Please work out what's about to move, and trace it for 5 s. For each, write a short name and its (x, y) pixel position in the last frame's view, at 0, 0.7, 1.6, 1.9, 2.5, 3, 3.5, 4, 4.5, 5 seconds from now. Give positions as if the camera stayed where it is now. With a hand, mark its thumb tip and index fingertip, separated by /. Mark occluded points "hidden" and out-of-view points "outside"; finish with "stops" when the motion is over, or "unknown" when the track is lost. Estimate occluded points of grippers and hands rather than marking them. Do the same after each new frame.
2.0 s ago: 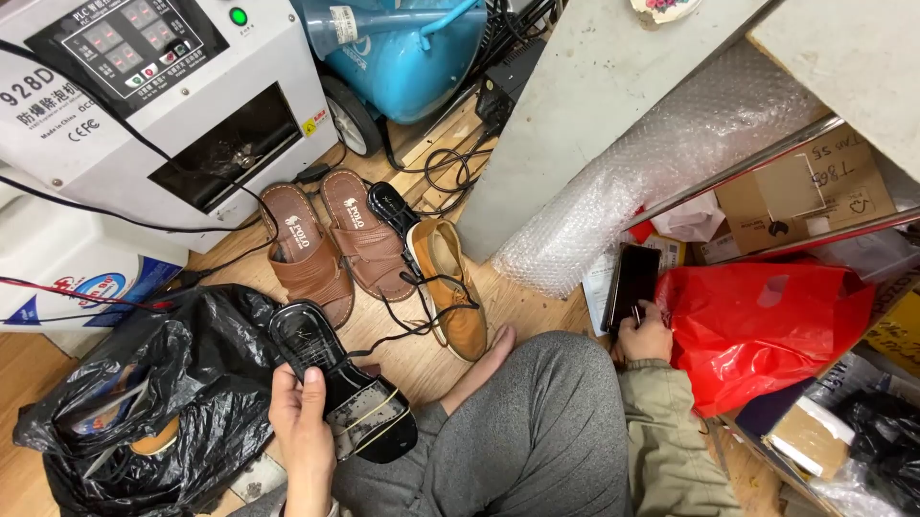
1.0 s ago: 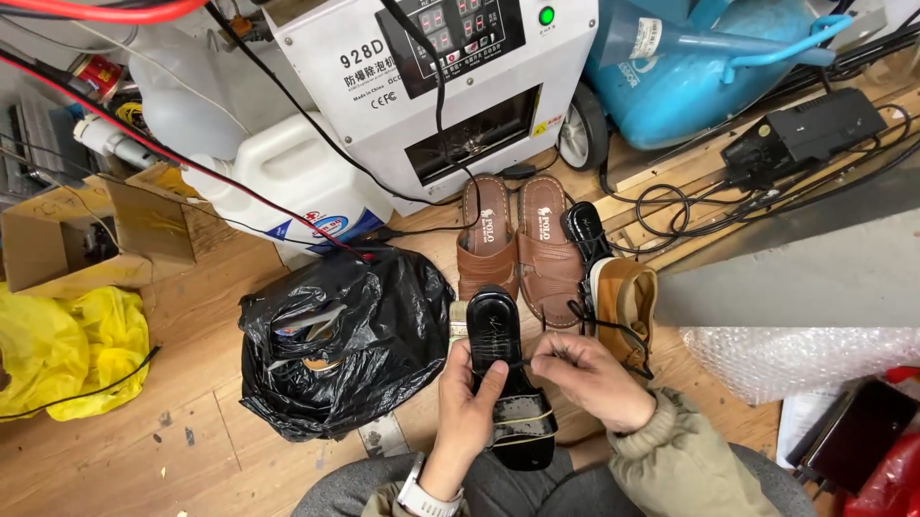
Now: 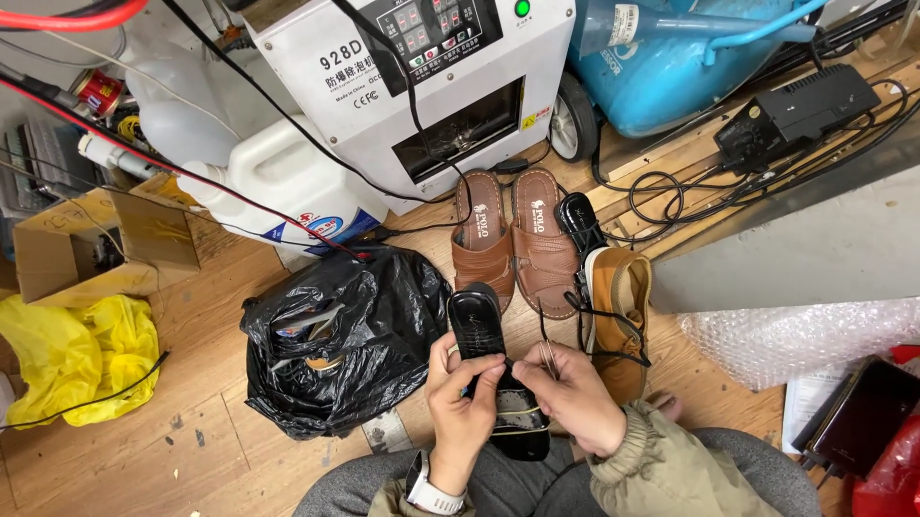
black glossy heeled sandal: (497, 376) (505, 384) (505, 381) (514, 390) (514, 394) (523, 396) (518, 384) (514, 395) (528, 420) (523, 418)
metal tweezers: (549, 359) (542, 364) (541, 360) (546, 360) (556, 360) (563, 360) (562, 369) (562, 379) (575, 367) (573, 373)
left hand: (498, 361)/(502, 359) (493, 366)/(496, 362) (492, 364)/(498, 363) (499, 373)/(504, 369) (506, 377)/(509, 375) (511, 371)/(513, 368) (514, 370)/(515, 361) (500, 374)/(498, 374) (519, 390)/(508, 412) (513, 387)/(519, 409)
right hand: (516, 365)/(528, 384) (513, 373)/(533, 390) (512, 370)/(523, 381) (512, 378)/(516, 360) (526, 382)/(516, 361) (532, 374)/(539, 381) (534, 377)/(540, 393) (526, 383)/(529, 398) (538, 382)/(541, 396) (534, 390)/(539, 402)

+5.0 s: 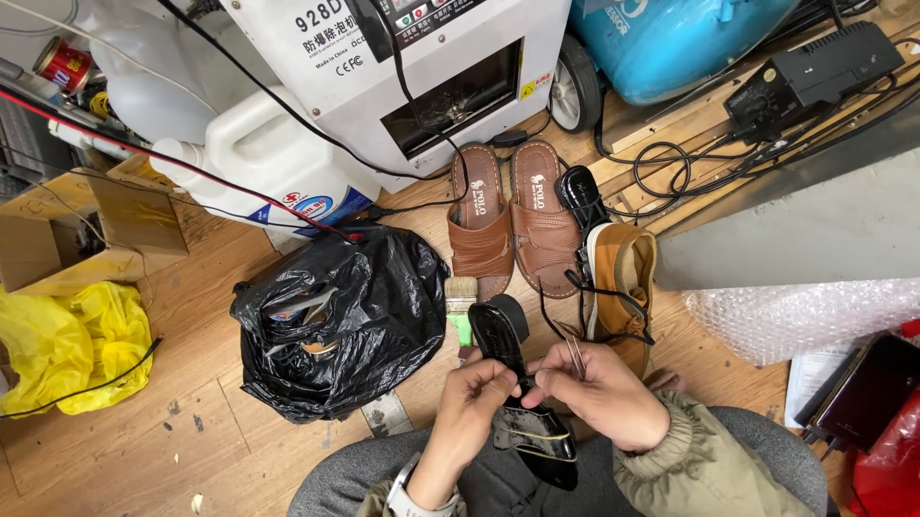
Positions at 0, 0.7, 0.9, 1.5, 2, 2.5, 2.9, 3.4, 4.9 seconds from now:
black glossy heeled sandal: (523, 404) (522, 404) (521, 405) (523, 399) (517, 393) (510, 392) (509, 390) (483, 369) (489, 363)
metal tweezers: (575, 358) hidden hidden hidden (553, 388) (527, 379) (515, 375) (501, 368) (502, 361)
left hand: (512, 372)/(519, 395) (529, 384)/(500, 394) (528, 381)/(498, 398) (523, 384)/(490, 403) (512, 379)/(469, 406) (512, 384)/(468, 404) (509, 381)/(465, 406) (492, 372)/(455, 414) (489, 373)/(473, 396)
right hand: (534, 375)/(539, 387) (524, 390)/(531, 399) (525, 394)/(538, 410) (534, 404)/(545, 382) (599, 402)/(544, 368) (557, 377)/(562, 385) (533, 374)/(549, 386) (520, 367)/(510, 359) (543, 360)/(517, 350)

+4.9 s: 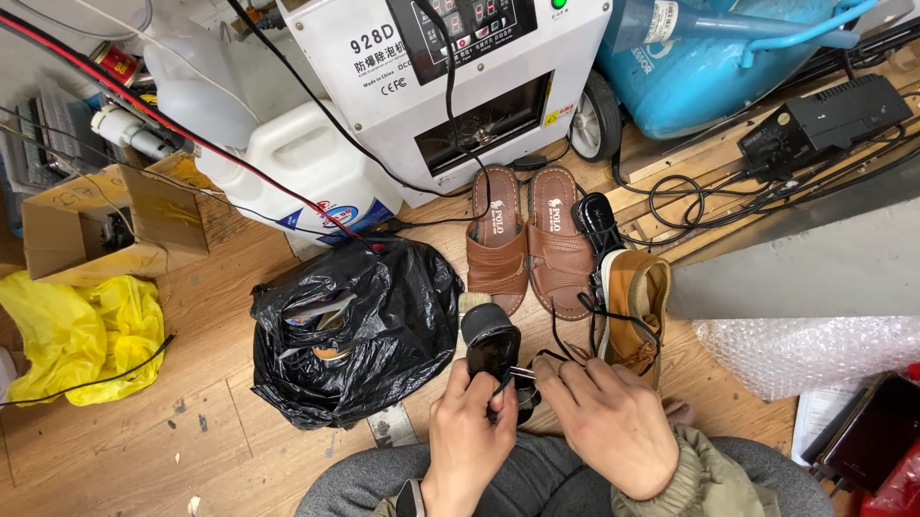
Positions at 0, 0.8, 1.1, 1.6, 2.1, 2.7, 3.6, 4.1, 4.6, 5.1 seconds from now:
black glossy heeled sandal: (509, 376) (503, 373) (514, 388) (519, 391) (511, 382) (522, 382) (514, 377) (527, 385) stops
long black cord: (558, 348) (559, 351) (532, 375) (558, 345) (542, 368) (554, 327) (560, 348) (557, 373) (559, 340) (560, 340)
metal tweezers: (525, 373) (521, 369) (538, 361) (529, 371) (537, 377) (529, 366) (523, 376) (566, 353) (554, 371) (549, 374)
left hand: (508, 386)/(492, 408) (513, 387)/(499, 402) (514, 383)/(498, 408) (514, 385)/(501, 409) (516, 386)/(501, 406) (525, 386)/(507, 402) (527, 388)/(514, 401) stops
right hand: (565, 375)/(540, 364) (554, 384)/(540, 370) (549, 371)/(559, 364) (545, 378)/(545, 357) (539, 383)/(550, 351) (538, 374)/(537, 363) (558, 381)/(555, 401) (575, 362)/(586, 355) (561, 378)/(585, 380) (555, 380)/(578, 383)

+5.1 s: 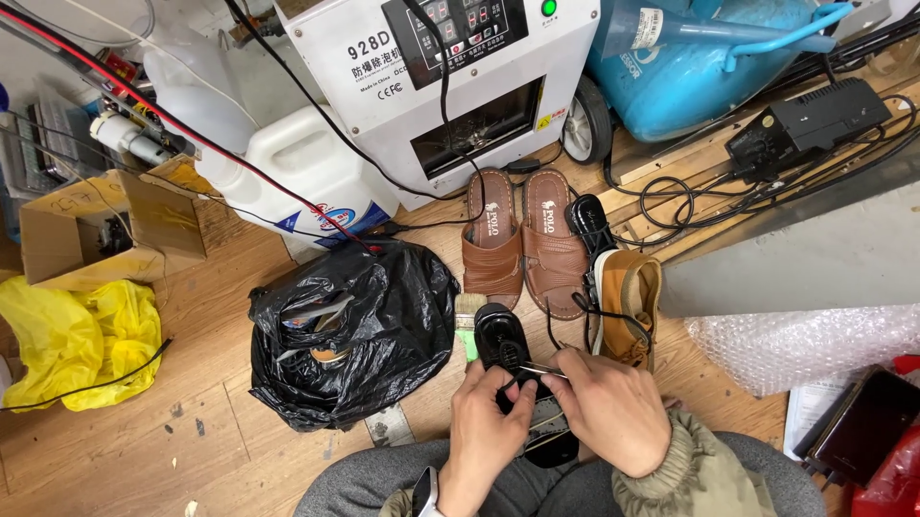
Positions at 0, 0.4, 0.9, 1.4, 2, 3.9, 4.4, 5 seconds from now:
black glossy heeled sandal: (523, 383) (528, 384) (528, 394) (519, 385) (528, 386) (488, 364) (446, 348) (426, 325)
long black cord: (553, 337) (553, 339) (554, 371) (551, 333) (554, 334) (653, 401) hidden hidden
metal tweezers: (543, 371) (546, 359) (569, 361) (527, 369) (530, 371) hidden hidden hidden
left hand: (528, 384)/(512, 403) (527, 383)/(509, 406) (526, 383)/(505, 404) (520, 398)/(513, 404) (532, 409)/(526, 403) (476, 357)/(471, 322) (435, 342)/(426, 307) (425, 332)/(424, 302)
right hand: (549, 377)/(572, 379) (562, 363)/(573, 373) (584, 365)/(582, 366) (531, 370)/(535, 363) (544, 379)/(549, 372) outside/(900, 439) unknown

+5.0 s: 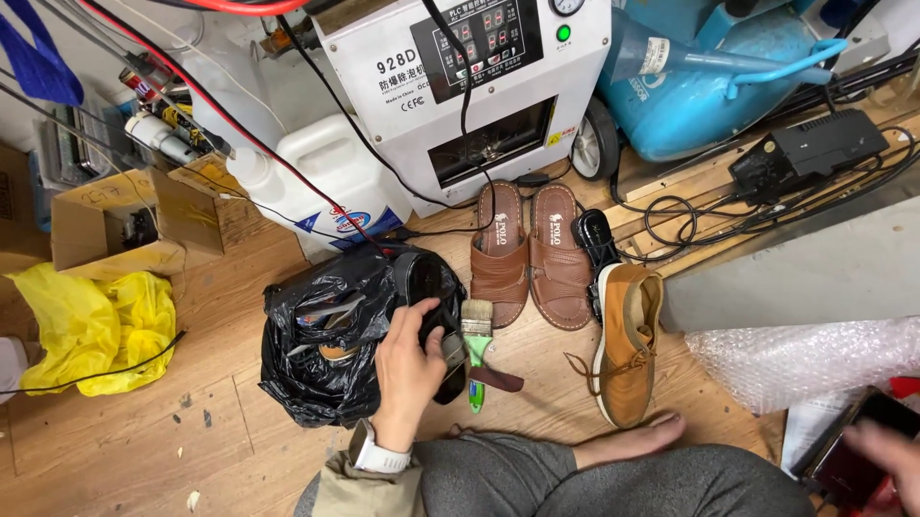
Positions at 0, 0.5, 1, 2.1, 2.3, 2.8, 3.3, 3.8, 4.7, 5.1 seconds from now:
black glossy heeled sandal: (436, 325) (494, 357) (499, 374) (502, 382) (506, 378) (491, 380) (495, 384) (502, 382) (505, 382) (513, 386)
long black cord: hidden hidden (568, 389) (662, 386) stops
metal tweezers: hidden hidden (578, 342) (528, 369) (529, 366) (523, 376) (519, 398) (514, 420) (541, 385) (544, 393)
left hand: (434, 332)/(435, 303) (495, 360)/(486, 334) (497, 372)/(487, 343) (482, 367)/(483, 354) (513, 398)/(499, 341) (499, 405)/(482, 325) (496, 397)/(483, 326) (502, 406)/(499, 345) (511, 380)/(497, 330) (518, 384)/(503, 334)
right hand: (897, 432)/(874, 387) (533, 361)/(526, 323) (550, 363)/(556, 371) (512, 383)/(514, 392) (511, 382)/(510, 391) (502, 396)/(506, 403) (506, 385)/(499, 370) (503, 410)/(509, 384) (513, 390)/(514, 381) (522, 388)/(517, 376)

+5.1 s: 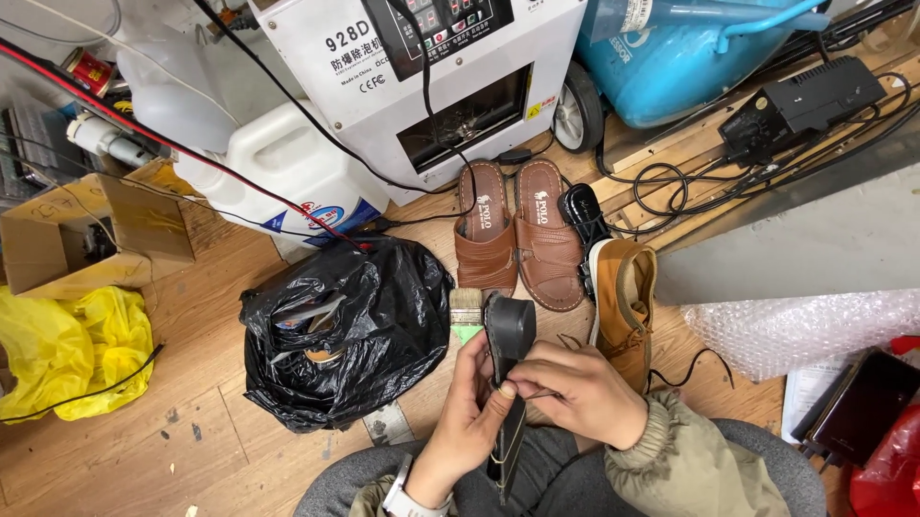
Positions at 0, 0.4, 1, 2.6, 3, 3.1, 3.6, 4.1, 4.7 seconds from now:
black glossy heeled sandal: (507, 388) (500, 394) (493, 393) (370, 356) (356, 373) (364, 375) (374, 367) (481, 391) (485, 392)
long black cord: (673, 383) (673, 383) (674, 388) hidden hidden hidden (642, 355) (681, 374) (681, 374)
metal tweezers: (540, 393) (522, 425) (544, 397) hidden hidden hidden hidden (518, 388) (502, 429)
left hand: (513, 386)/(494, 332) (510, 417)/(503, 334) (506, 409)/(500, 334) (377, 365)/(344, 301) (368, 382)/(346, 303) (370, 385)/(354, 306) (385, 375)/(354, 304) (489, 401)/(484, 325) (484, 392)/(509, 336)
right hand: (517, 391)/(511, 378) (526, 392)/(521, 387) (536, 397)/(534, 388) unknown

